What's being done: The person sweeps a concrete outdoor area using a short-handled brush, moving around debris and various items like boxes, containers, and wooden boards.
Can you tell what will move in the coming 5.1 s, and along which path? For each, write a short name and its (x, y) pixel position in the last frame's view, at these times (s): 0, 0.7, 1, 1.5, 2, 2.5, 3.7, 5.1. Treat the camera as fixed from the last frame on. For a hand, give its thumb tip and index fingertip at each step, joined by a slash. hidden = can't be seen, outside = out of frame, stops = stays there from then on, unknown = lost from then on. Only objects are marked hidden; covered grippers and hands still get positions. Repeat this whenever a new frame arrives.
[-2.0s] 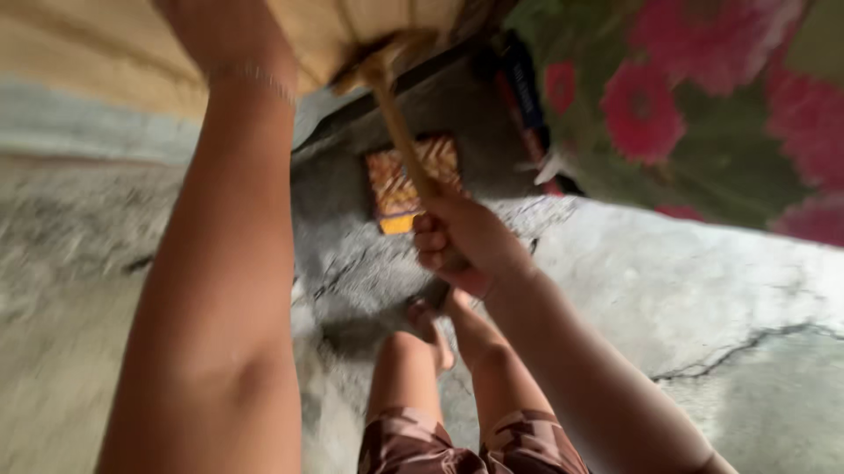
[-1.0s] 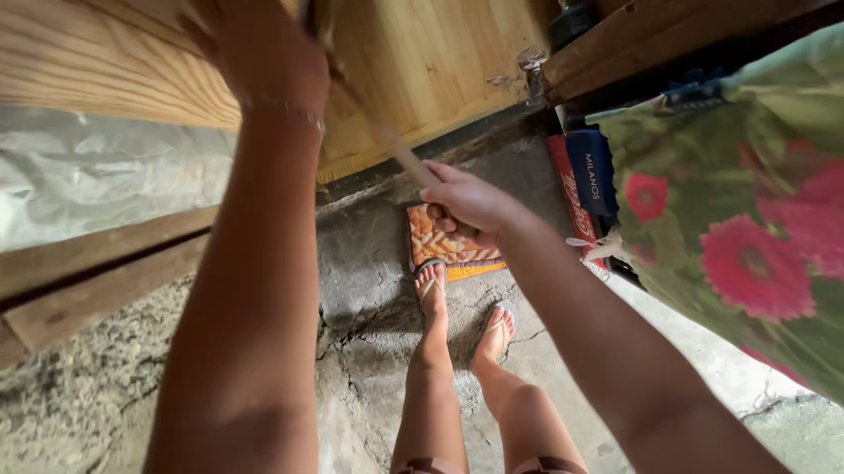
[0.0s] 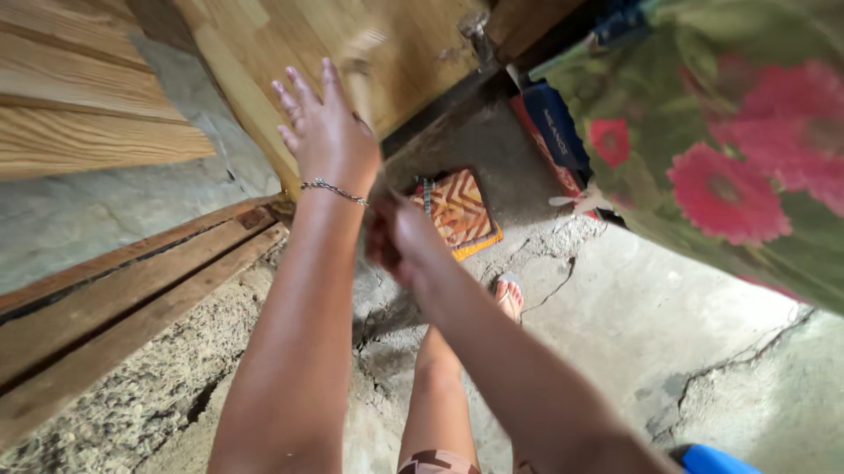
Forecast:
wooden-handled grass broom: (361, 105) (492, 185) (548, 238) (629, 296) (682, 299) (707, 307) (692, 444) outside
left hand: (353, 118)/(321, 58) (454, 181)/(448, 124) (543, 249)/(546, 210) (670, 337)/(674, 313) (701, 353)/(704, 327) (708, 352)/(717, 328) outside outside
right hand: (379, 194)/(376, 205) (474, 253)/(472, 265) (574, 302)/(583, 317) (608, 397)/(597, 372) (639, 385)/(636, 369) (680, 402)/(666, 375) (708, 375)/(708, 376) outside

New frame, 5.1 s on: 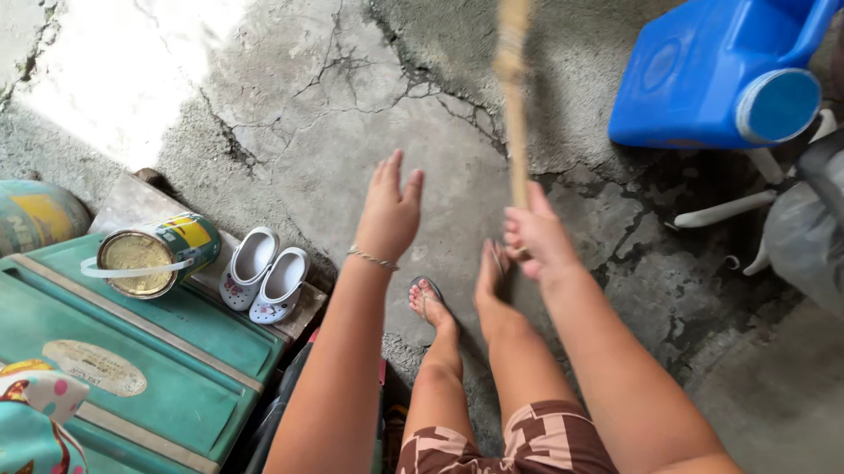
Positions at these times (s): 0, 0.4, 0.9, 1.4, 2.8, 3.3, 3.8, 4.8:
wooden-handled grass broom: (514, 99) (444, 36) outside outside (262, 68) outside (308, 33) outside
left hand: (417, 176)/(397, 153) (424, 113)/(400, 96) outside outside outside outside outside outside
right hand: (508, 212)/(519, 182) (414, 115)/(420, 107) (602, 84)/(619, 64) outside (342, 16)/(337, 37) outside outside outside

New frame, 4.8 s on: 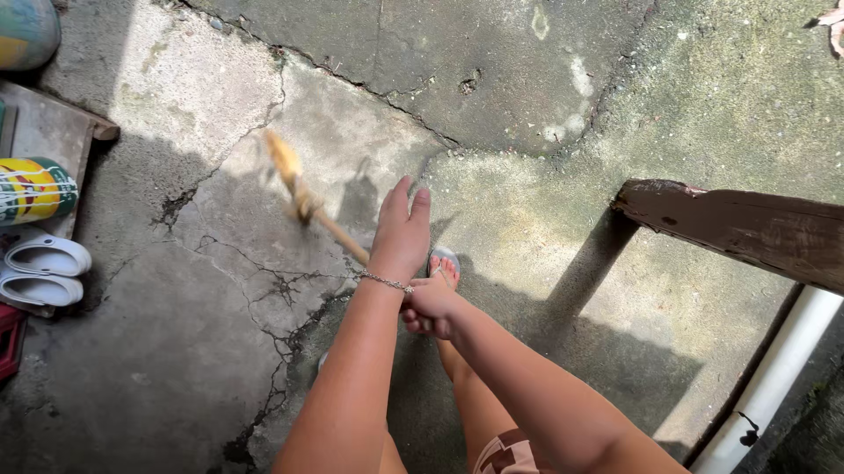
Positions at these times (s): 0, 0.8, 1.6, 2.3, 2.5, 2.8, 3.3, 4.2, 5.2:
wooden-handled grass broom: (320, 219) (381, 72) outside (251, 38) outside outside outside (142, 41) outside
left hand: (423, 191)/(405, 178) (333, 144)/(321, 133) (156, 101)/(159, 102) (246, 38)/(243, 44) (285, 1)/(278, 9) outside outside outside outside
right hand: (393, 290)/(397, 298) (412, 208)/(411, 208) outside (349, 71)/(339, 69) outside (414, 32)/(419, 20) outside (223, 22)/(220, 22) outside

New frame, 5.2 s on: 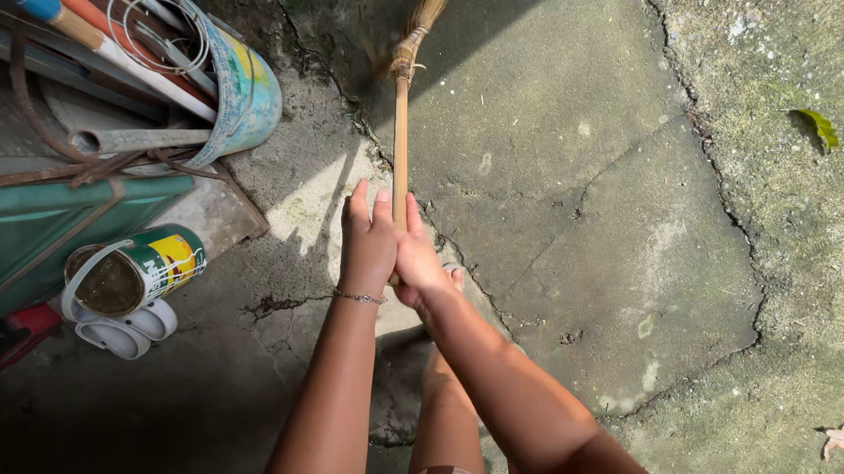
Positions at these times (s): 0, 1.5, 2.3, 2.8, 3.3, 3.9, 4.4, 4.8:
wooden-handled grass broom: (402, 92) outside (638, 76) (563, 165) (634, 222) (572, 290) (538, 318) (680, 268)
left hand: (381, 193)/(362, 178) (528, 99)/(489, 97) (556, 129)/(516, 128) (510, 261)/(475, 250) (535, 326)/(502, 314) (513, 454)/(481, 434) (498, 458)/(467, 432) outside
right hand: (392, 223)/(405, 201) outside (739, 144)/(722, 136) (633, 275)/(620, 237) (725, 271)/(745, 282) (633, 340)/(631, 334) (594, 336)/(608, 344) (585, 301)/(592, 303)

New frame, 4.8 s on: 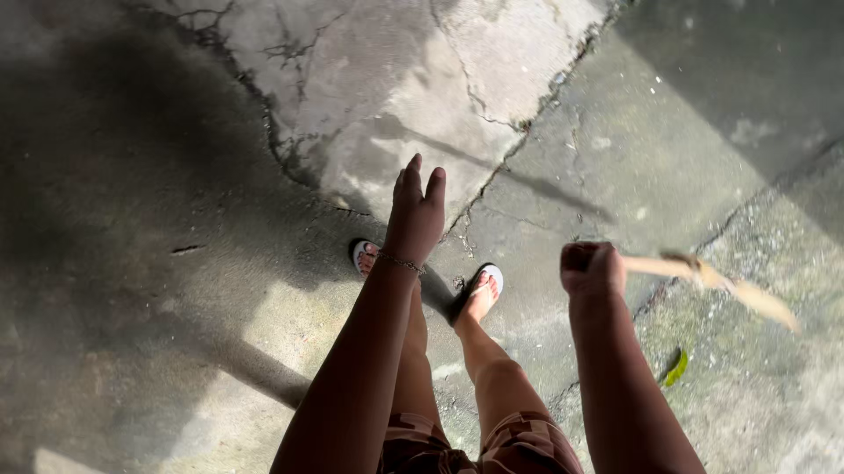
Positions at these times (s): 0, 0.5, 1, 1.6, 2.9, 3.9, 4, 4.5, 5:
wooden-handled grass broom: (688, 270) (290, 151) (242, 75) (211, 199) (197, 266) (46, 97) (75, 236) (67, 383) (12, 16)
left hand: (441, 170)/(417, 153) (235, 219)/(232, 217) (201, 244)/(204, 246) (260, 302)/(263, 303) (281, 368)/(288, 366) (149, 340)/(166, 342) (144, 375)/(164, 375) (62, 387)/(95, 390) (6, 221)/(42, 238)
right hand: (590, 239)/(596, 243) (378, 211)/(358, 177) (375, 140)/(358, 101) (347, 165)/(320, 146) (293, 259)/(251, 251) (168, 137)/(166, 129) (234, 244)/(227, 238) (162, 282)/(139, 279) (122, 56)/(142, 57)

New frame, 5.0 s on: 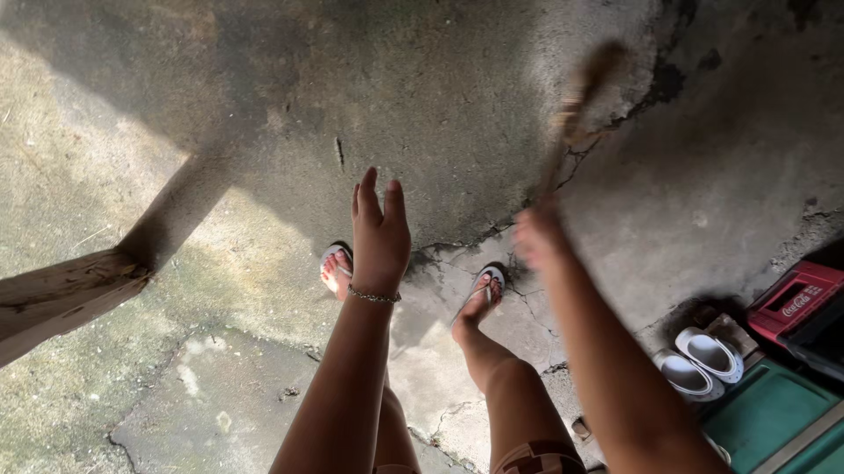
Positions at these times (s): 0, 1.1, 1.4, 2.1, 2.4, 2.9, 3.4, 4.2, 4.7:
wooden-handled grass broom: (564, 136) (566, 183) (438, 219) outside outside outside outside outside outside
left hand: (395, 183)/(373, 168) (586, 199)/(551, 171) (620, 219)/(592, 179) (610, 414)/(606, 370) outside/(624, 457) outside outside outside outside
right hand: (524, 206)/(522, 226) (528, 317)/(539, 286) (456, 352)/(453, 297) outside outside/(525, 468) outside outside outside outside

